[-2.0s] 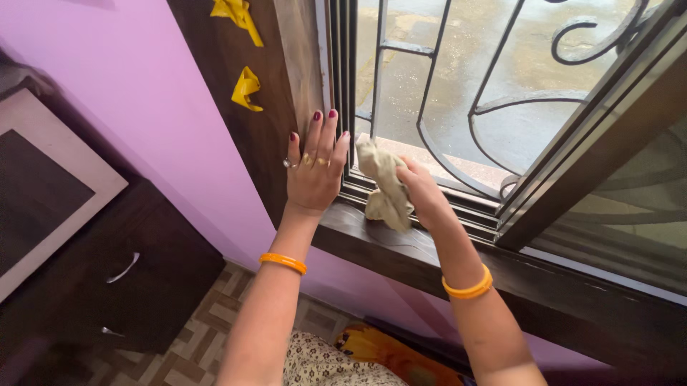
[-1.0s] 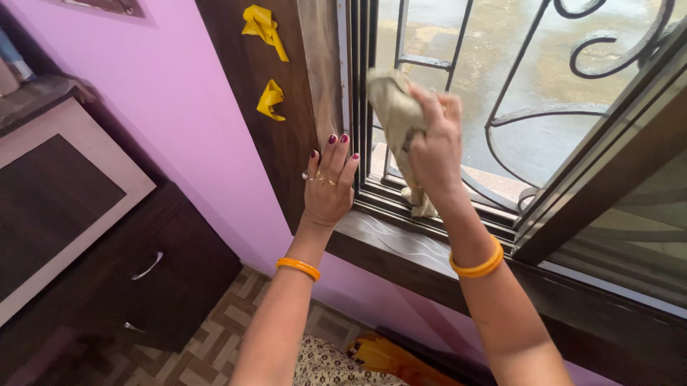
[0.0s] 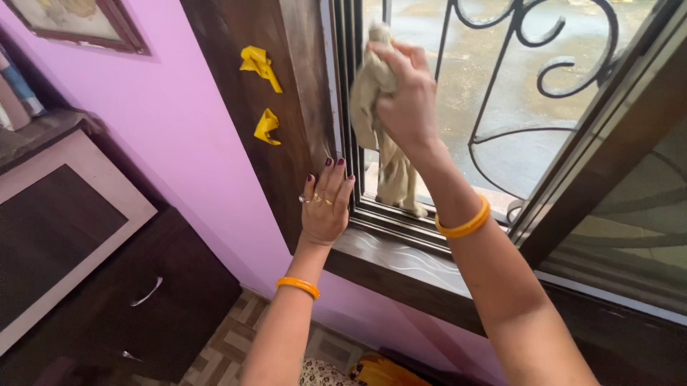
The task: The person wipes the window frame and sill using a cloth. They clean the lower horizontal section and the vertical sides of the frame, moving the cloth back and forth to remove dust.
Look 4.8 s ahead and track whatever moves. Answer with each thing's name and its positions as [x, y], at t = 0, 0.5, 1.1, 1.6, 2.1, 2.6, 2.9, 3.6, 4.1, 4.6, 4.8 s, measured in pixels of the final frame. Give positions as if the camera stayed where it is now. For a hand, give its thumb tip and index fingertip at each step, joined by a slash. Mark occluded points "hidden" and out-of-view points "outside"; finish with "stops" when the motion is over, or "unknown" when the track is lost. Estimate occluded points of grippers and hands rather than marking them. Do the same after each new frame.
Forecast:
beige cleaning cloth: [379, 113] [382, 187] [414, 197] [367, 190] [372, 190] [457, 206] [399, 201] [443, 211] [395, 198] [427, 204] [405, 198]
left hand: [345, 184]/[350, 176] [343, 191]/[349, 182] [356, 236]/[365, 215] [357, 239]/[352, 208] [360, 242]/[360, 214] [362, 248]/[376, 230] [366, 259]/[377, 239] [368, 261]/[380, 244] stops
right hand: [379, 89]/[370, 50] [350, 188]/[353, 150] [436, 186]/[430, 171] [349, 210]/[355, 189] [378, 211]/[375, 197] [442, 214]/[470, 205] [383, 212]/[400, 196] [407, 217]/[437, 208] [404, 215]/[401, 199] [400, 213]/[427, 205] [382, 213]/[399, 200]

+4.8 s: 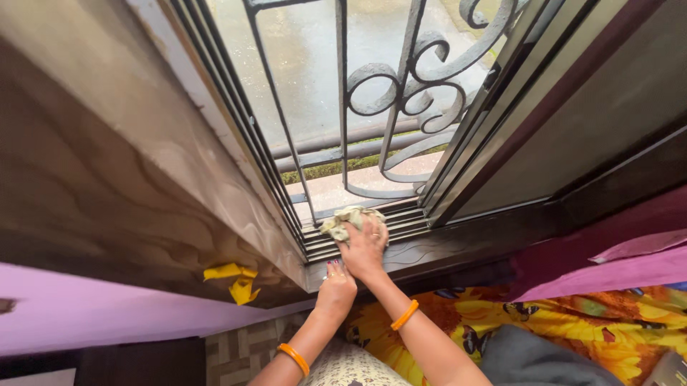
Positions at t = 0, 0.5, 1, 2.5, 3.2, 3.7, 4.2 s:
beige cleaning cloth: [350, 221] [368, 231] [326, 235] [351, 223] [379, 218] [371, 225] [355, 225]
left hand: [343, 283]/[342, 264] [342, 285]/[344, 268] [341, 296]/[340, 294] [345, 316]/[345, 274] [347, 324]/[345, 274] stops
right hand: [340, 244]/[346, 224] [393, 214]/[394, 206] [317, 254]/[320, 232] [333, 234]/[343, 217] [356, 226]/[374, 215] [369, 235]/[368, 228] [338, 238]/[346, 227]

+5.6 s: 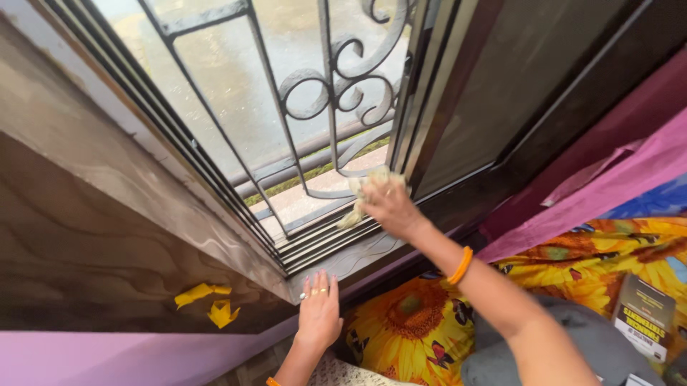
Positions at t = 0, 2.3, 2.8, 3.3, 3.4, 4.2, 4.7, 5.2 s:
beige cleaning cloth: [370, 191] hidden hidden outside outside [403, 98] [384, 174] [518, 49]
left hand: [340, 320]/[332, 275] [392, 244]/[390, 208] [390, 249]/[386, 215] stops

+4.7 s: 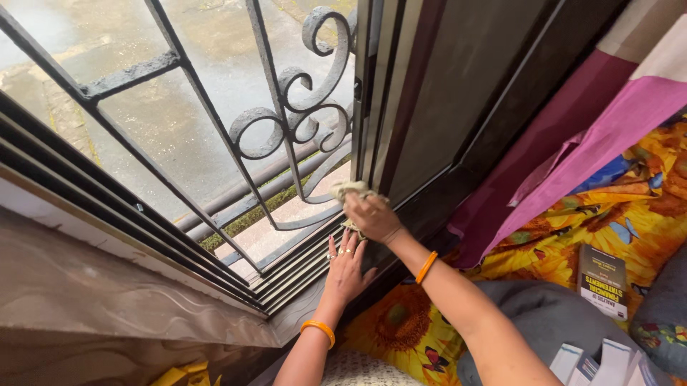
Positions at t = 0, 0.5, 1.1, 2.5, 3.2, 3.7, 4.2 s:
beige cleaning cloth: [353, 196] [464, 73] [380, 196] [368, 251] [450, 67] outside outside
left hand: [374, 270]/[363, 239] [373, 270]/[360, 238] [372, 272]/[360, 242] [362, 266]/[348, 243] [417, 210]/[382, 169] [431, 168]/[381, 121] [429, 175]/[381, 123]
right hand: [348, 213]/[345, 204] [447, 97]/[439, 81] [361, 206]/[374, 184] [379, 261]/[362, 248] [432, 105]/[468, 61] outside outside

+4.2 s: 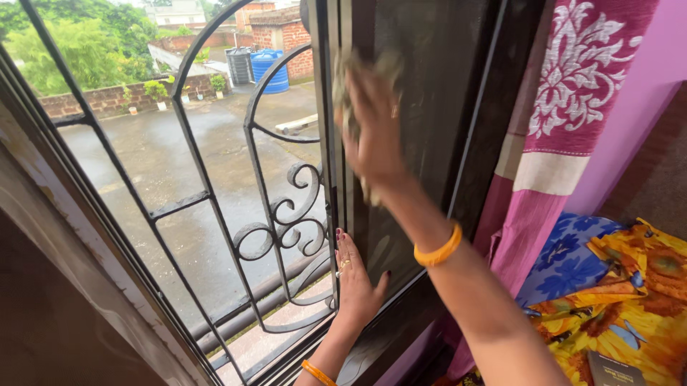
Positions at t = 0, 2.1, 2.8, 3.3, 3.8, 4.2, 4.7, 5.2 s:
beige cleaning cloth: [365, 91] hidden [363, 191] [357, 268] [357, 325] [311, 172] [336, 221] [334, 301]
left hand: [386, 272]/[343, 234] [378, 277]/[348, 239] [377, 300]/[347, 274] [356, 348]/[339, 314] [348, 365]/[333, 332] [347, 365]/[337, 334] stops

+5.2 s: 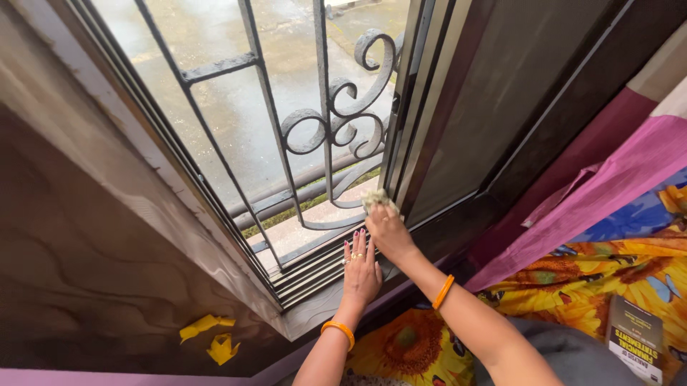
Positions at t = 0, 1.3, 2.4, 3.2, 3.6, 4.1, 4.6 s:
beige cleaning cloth: [379, 204] [377, 220] [374, 211] [375, 223] [380, 195] [374, 222] [382, 197]
left hand: [377, 265]/[371, 237] [368, 262]/[364, 242] [365, 257]/[357, 237] [370, 257]/[358, 238] [365, 258]/[359, 236] stops
right hand: [372, 222]/[372, 215] [376, 237]/[370, 232] [366, 233]/[361, 225] [366, 243]/[363, 239] [379, 215]/[373, 200] [366, 240]/[367, 236] [381, 223]/[373, 209]

